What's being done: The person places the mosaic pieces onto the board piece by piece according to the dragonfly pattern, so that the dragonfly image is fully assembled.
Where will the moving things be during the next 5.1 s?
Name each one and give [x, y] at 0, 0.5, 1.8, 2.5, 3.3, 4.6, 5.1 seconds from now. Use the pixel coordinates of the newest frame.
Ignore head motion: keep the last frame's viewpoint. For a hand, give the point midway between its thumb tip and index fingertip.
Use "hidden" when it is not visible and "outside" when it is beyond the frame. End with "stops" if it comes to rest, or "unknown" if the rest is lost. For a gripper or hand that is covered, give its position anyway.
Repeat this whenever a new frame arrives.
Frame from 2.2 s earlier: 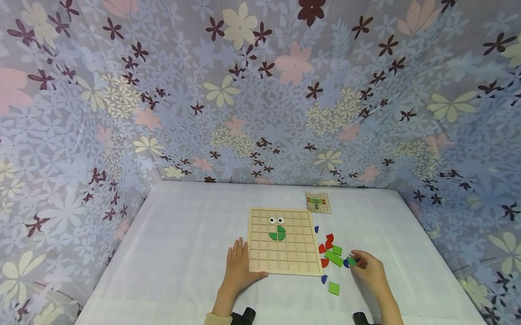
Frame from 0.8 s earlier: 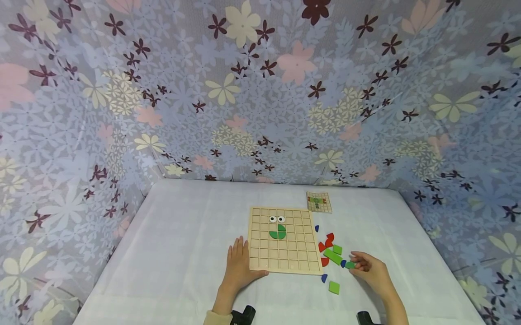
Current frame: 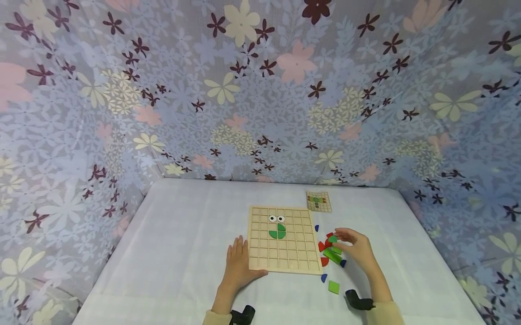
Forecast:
dark green quarter-circle piece: [333, 239] [307, 226] [276, 223] [272, 226] stops
right hand: [339, 235] [312, 223] [280, 220] [277, 223] [277, 223] [288, 218] [316, 223]

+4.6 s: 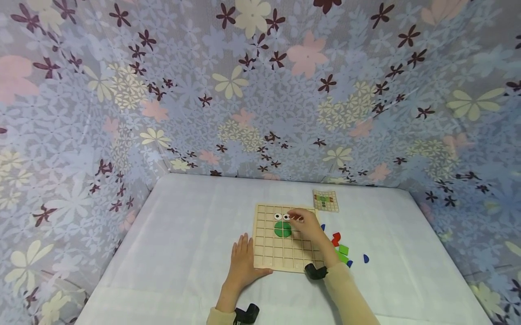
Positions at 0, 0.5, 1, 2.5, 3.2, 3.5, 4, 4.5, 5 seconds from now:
red quarter-circle piece: [328, 246] [328, 246] [328, 246] [332, 249] [333, 243] [330, 236] [316, 228] [302, 227] [296, 225]
right hand: [294, 216] [323, 221] [332, 240] [337, 246] [335, 239] [332, 232] [318, 224] [304, 223] [298, 223]

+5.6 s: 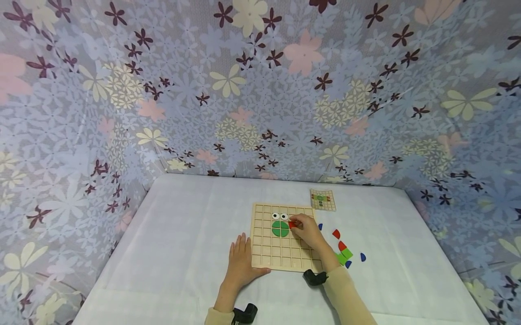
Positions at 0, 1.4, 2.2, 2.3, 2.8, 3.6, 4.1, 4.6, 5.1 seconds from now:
red quarter-circle piece: hidden hidden [336, 233] [336, 233] [337, 233] [329, 221] [307, 217] [297, 225] [295, 230]
right hand: [295, 223] [331, 222] [341, 229] [340, 229] [339, 230] [332, 218] [311, 214] [298, 222] [297, 228]

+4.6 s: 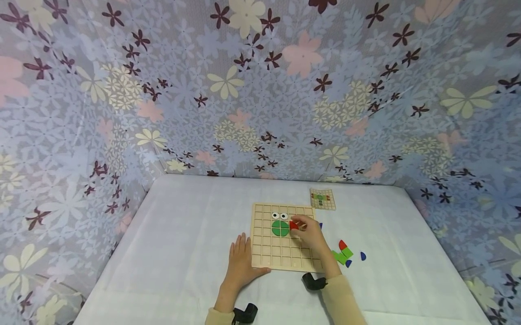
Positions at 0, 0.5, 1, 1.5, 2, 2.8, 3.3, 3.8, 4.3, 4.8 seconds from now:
right hand: [297, 223] [296, 229] [296, 229] [307, 223] [336, 229] [345, 240] stops

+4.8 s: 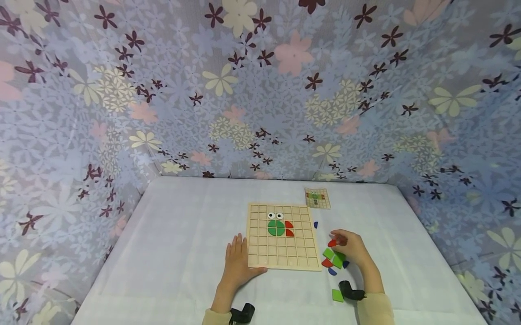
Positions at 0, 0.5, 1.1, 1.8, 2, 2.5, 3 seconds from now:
red quarter-circle piece: [332, 243] [324, 232] [296, 222] [276, 218] [273, 217] [263, 220] [264, 220]
right hand: [336, 239] [329, 228] [302, 217] [281, 213] [277, 214] [267, 217] [267, 218]

